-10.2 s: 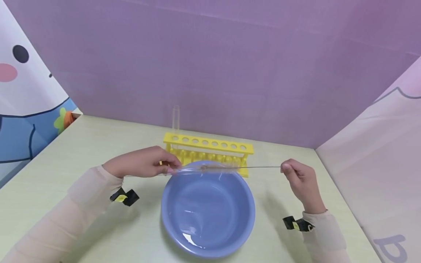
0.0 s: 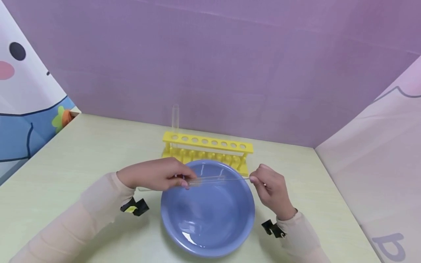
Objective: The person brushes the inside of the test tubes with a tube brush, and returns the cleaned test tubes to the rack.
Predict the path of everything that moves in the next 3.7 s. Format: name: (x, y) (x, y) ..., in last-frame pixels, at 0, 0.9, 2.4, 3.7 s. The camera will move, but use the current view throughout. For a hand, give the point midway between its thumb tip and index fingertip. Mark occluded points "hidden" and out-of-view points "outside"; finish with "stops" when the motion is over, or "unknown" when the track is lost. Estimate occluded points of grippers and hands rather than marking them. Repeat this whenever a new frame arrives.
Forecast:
clear glass test tube: (182, 184) (171, 186) (153, 187) (166, 150)
wire-handled tube brush: (212, 180) (221, 182) (239, 180) (247, 189)
left hand: (189, 189) (179, 190) (159, 188) (170, 148)
right hand: (249, 182) (262, 183) (280, 184) (283, 184)

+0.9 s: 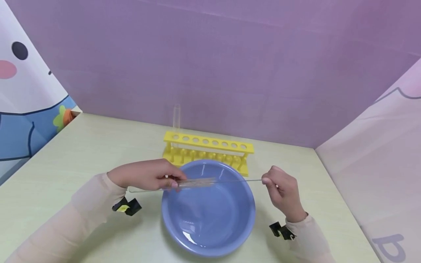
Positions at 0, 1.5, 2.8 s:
clear glass test tube: (172, 186) (154, 187) (167, 149)
wire-handled tube brush: (222, 182) (240, 180) (248, 189)
left hand: (180, 189) (160, 188) (171, 148)
right hand: (263, 183) (281, 184) (284, 184)

